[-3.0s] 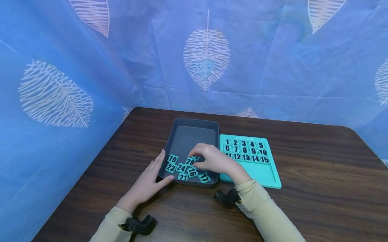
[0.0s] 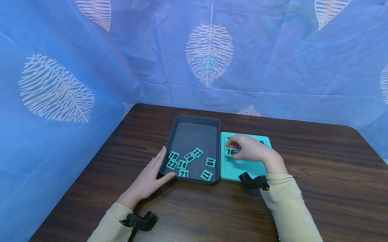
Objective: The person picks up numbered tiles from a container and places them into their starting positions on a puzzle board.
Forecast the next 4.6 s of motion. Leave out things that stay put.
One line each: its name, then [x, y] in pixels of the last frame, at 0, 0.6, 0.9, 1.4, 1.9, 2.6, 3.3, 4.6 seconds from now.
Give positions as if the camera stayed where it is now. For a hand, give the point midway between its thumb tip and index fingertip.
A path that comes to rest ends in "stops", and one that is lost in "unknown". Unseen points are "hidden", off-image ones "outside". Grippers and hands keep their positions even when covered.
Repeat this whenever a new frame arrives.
teal number 16 tile: [230, 152] [230, 162] stops
right hand: [235, 152] [237, 161] [236, 162] [234, 161] [222, 152] [204, 161] [203, 158] [200, 146]

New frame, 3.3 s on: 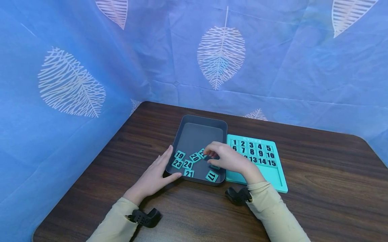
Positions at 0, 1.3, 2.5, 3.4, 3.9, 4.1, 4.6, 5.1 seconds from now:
right hand: [210, 159] [207, 147] [209, 153] [207, 159] [213, 174] [215, 176] [209, 174] [209, 175]

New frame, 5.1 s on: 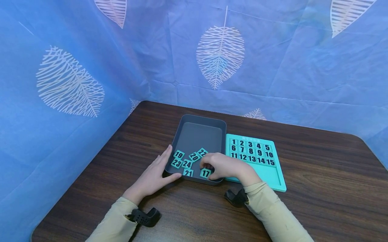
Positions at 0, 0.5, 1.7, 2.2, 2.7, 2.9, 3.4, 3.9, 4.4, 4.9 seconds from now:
teal number 17 tile: [206, 173] [211, 163] [244, 165] stops
right hand: [208, 175] [216, 163] [251, 165] [249, 166] [243, 154] [236, 153] [217, 150] [212, 158] [215, 165] [211, 167]

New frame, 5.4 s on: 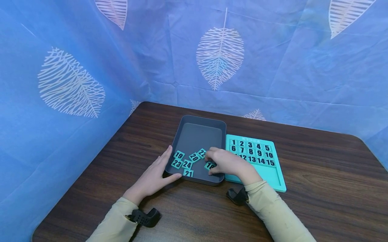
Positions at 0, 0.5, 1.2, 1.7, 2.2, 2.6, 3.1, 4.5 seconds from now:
teal number 18 tile: [210, 166] [210, 164] [248, 161] [255, 167] [253, 166] hidden hidden [252, 167]
right hand: [211, 169] [212, 164] [250, 162] [257, 168] [255, 168] [249, 164] [208, 146] [181, 154]

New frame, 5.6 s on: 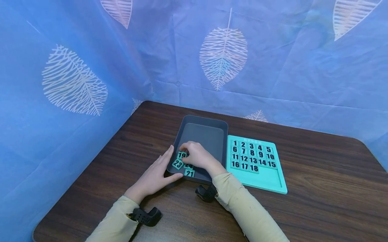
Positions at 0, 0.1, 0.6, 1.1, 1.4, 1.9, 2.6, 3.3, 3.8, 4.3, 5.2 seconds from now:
teal number 19 tile: [182, 155] [182, 154] [192, 146] [224, 148] [246, 155] [262, 166] [264, 170] stops
right hand: [184, 155] [185, 154] [196, 146] [227, 148] [248, 154] [264, 166] [267, 171] [266, 171] [247, 155] [212, 148] [197, 158]

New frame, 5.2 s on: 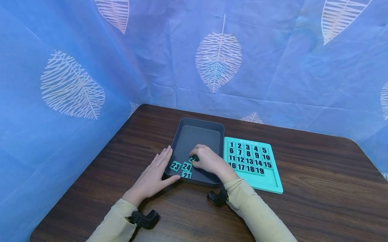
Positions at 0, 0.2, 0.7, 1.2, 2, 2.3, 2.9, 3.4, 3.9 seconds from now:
teal number 20 tile: [193, 159] [195, 161] [200, 164] [203, 166] [244, 155] [260, 162] [272, 171] stops
right hand: [195, 160] [196, 162] [201, 166] [204, 167] [244, 155] [259, 162] [271, 172] stops

